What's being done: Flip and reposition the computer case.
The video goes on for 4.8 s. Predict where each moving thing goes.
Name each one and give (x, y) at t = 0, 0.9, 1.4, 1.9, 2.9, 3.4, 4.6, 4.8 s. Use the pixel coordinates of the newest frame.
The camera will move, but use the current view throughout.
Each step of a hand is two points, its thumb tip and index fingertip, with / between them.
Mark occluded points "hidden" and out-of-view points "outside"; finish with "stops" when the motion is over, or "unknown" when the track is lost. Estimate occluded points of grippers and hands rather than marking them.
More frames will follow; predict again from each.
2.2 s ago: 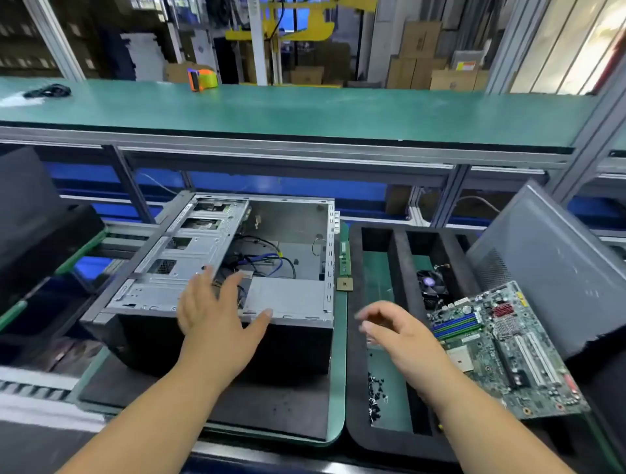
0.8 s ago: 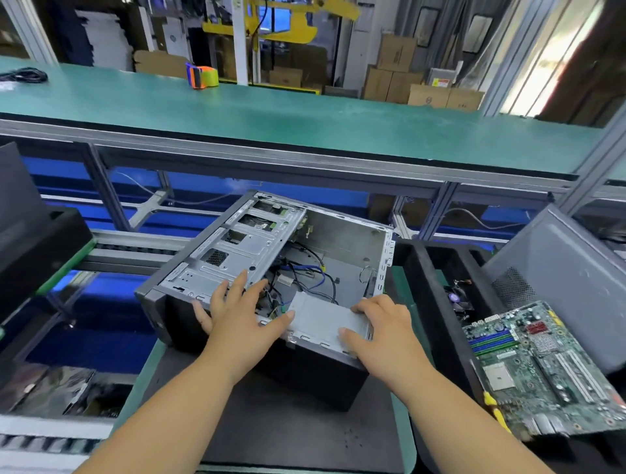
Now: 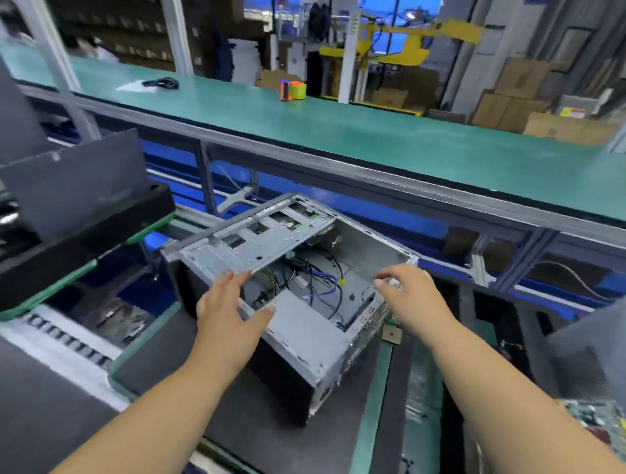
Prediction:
open computer case: (289, 293) (307, 295) (310, 293) (283, 290) stops
left hand: (269, 305)/(251, 268) (280, 334)/(234, 304) (253, 319)/(238, 279) (224, 300)/(229, 265) (215, 281)/(193, 254) (226, 278)/(203, 258) (281, 293)/(288, 253) (325, 323)/(341, 287)
right hand: (377, 277)/(372, 277) (386, 273)/(395, 246) (385, 289)/(408, 276) (354, 296)/(406, 298) (361, 301)/(383, 272) (386, 322)/(391, 277) (442, 375)/(430, 368) (480, 418)/(469, 408)

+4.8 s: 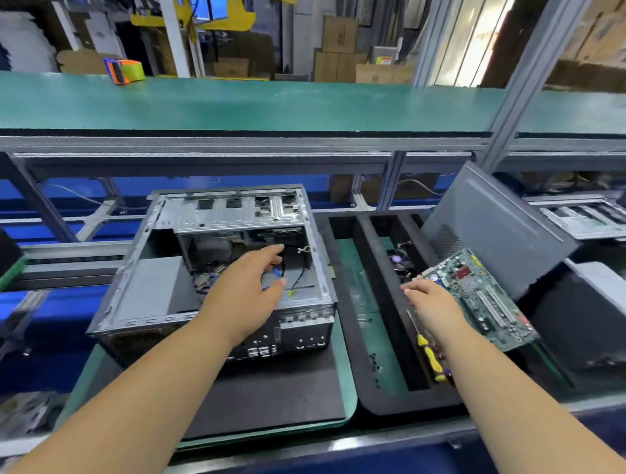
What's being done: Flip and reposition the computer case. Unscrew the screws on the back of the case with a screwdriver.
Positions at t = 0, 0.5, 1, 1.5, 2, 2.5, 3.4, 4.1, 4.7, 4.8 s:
yellow and black screwdriver: (425, 348) (425, 348) (424, 339) (359, 262) (304, 290) (311, 289) (276, 323) (279, 357) stops
left hand: (282, 276)/(282, 241) (343, 285)/(349, 273) (349, 286)/(359, 277) (281, 285)/(286, 271) (221, 323)/(217, 297) (228, 315)/(224, 299) (242, 334)/(248, 286) (260, 316)/(266, 291) (257, 311)/(265, 296) (257, 310)/(265, 296)
right hand: (407, 292)/(398, 290) (413, 337)/(422, 324) (419, 326)/(417, 319) (343, 274)/(345, 268) (303, 308)/(303, 304) (307, 309)/(305, 304) (280, 334)/(279, 326) (283, 363)/(276, 356) (282, 356)/(274, 353) (281, 357)/(274, 354)

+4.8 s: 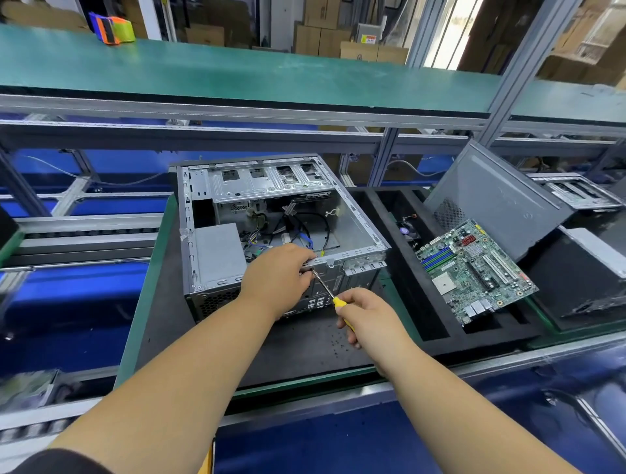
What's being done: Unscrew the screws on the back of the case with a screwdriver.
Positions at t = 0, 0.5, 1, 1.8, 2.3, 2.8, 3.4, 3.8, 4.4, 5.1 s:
yellow and black screwdriver: (338, 303) (334, 310) (333, 303) (332, 318) (332, 314) (331, 304) (333, 314) (331, 304) (332, 316) (335, 320)
left hand: (310, 268)/(315, 256) (310, 268)/(315, 254) (309, 268)/(315, 254) (321, 273)/(322, 279) (322, 276)/(325, 281) (318, 277)/(325, 282) (310, 272)/(333, 254) (294, 279)/(327, 255) (299, 276)/(329, 255) (301, 270)/(330, 253)
right hand: (339, 306)/(333, 304) (330, 297)/(318, 310) (325, 299)/(333, 313) (328, 304)/(318, 322) (330, 292)/(310, 311) (325, 301)/(333, 309) (328, 298)/(320, 318) (325, 302)/(335, 314) (323, 301)/(316, 318) (320, 301)/(314, 323)

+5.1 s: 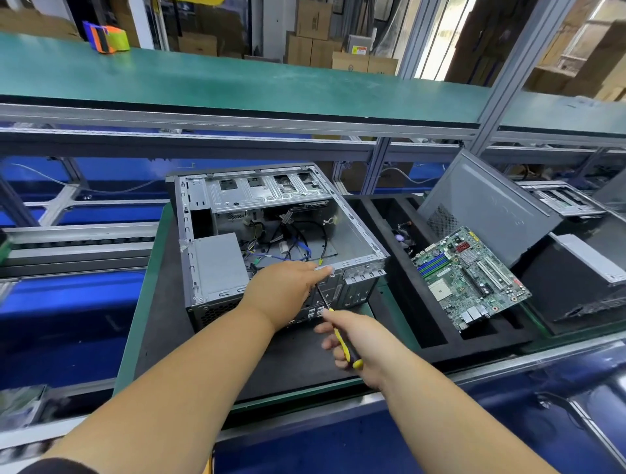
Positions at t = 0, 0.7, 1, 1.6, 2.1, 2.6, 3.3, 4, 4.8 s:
yellow and black screwdriver: (337, 330) (334, 313) (336, 316) (335, 313) (337, 321) (337, 328) (337, 328) (332, 318) (336, 331)
left hand: (302, 279)/(330, 262) (303, 276)/(331, 260) (304, 277)/(331, 262) (307, 274)/(331, 261) (309, 280)/(321, 261) (318, 284)/(323, 285) (322, 284)/(324, 288) (317, 284)/(327, 284) (323, 289)/(330, 288)
right hand: (323, 311)/(317, 333) (330, 308)/(338, 321) (325, 315)/(336, 330) (330, 311)/(337, 331) (333, 307)/(315, 332) (333, 312)/(319, 326) (329, 311)/(316, 336) (327, 315)/(337, 329) (330, 316)/(321, 332)

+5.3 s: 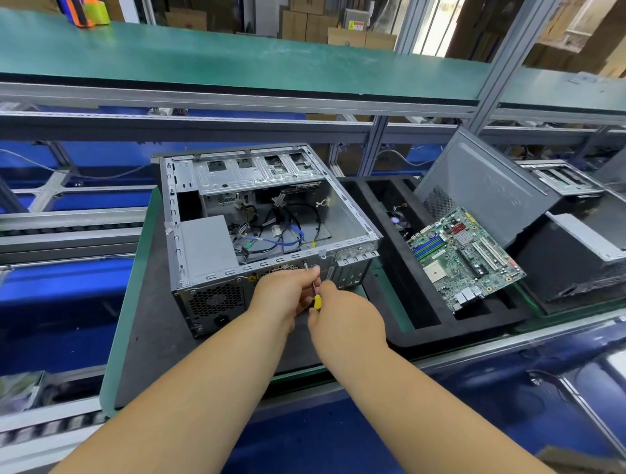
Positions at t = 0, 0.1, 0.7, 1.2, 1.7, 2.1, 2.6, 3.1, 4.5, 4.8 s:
yellow and black screwdriver: (318, 303) (319, 303) (325, 313) (320, 303) (326, 315) (325, 310) (324, 314) (322, 311) (434, 275) (431, 283)
left hand: (317, 270)/(319, 275) (318, 272)/(321, 277) (313, 271)/(321, 269) (320, 272)/(316, 277) (308, 265)/(314, 268) (310, 257)/(315, 263) (307, 262)/(316, 263) (306, 257)/(311, 263) (404, 281)/(416, 289) (399, 294)/(409, 296)
right hand: (313, 297)/(320, 281) (312, 302)/(322, 298) (323, 298)/(310, 311) (312, 305)/(326, 299) (318, 298)/(308, 310) (311, 298)/(309, 310) (315, 294)/(307, 307) (301, 299)/(307, 304) (411, 282)/(415, 283) (421, 290)/(422, 292)

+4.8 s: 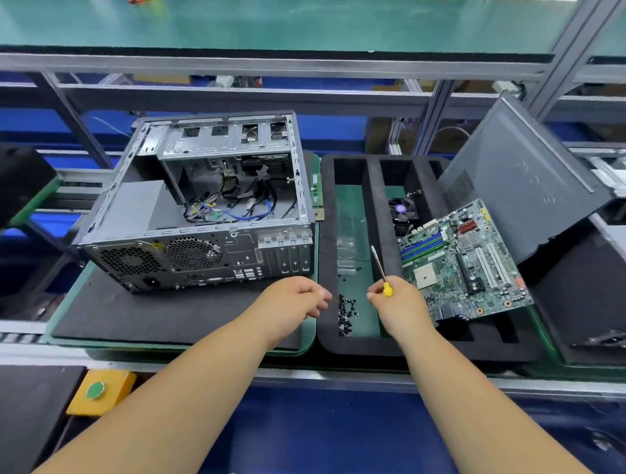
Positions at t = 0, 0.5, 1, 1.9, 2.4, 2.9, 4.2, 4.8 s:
yellow and black screwdriver: (386, 287) (370, 277) (268, 310) (231, 302) (231, 302) (231, 304) (226, 318) (228, 316)
left hand: (319, 291)/(332, 296) (300, 285)/(314, 287) (210, 292)/(221, 292) (212, 283)/(223, 277) (223, 276)/(225, 271) (222, 275)/(227, 269) (233, 276)/(230, 281) (230, 274)/(232, 277)
right hand: (372, 293)/(371, 296) (362, 281)/(365, 280) (266, 309)/(263, 313) (233, 296)/(227, 301) (234, 294)/(226, 299) (232, 295)/(224, 300) (219, 295)/(210, 310) (221, 307)/(222, 312)

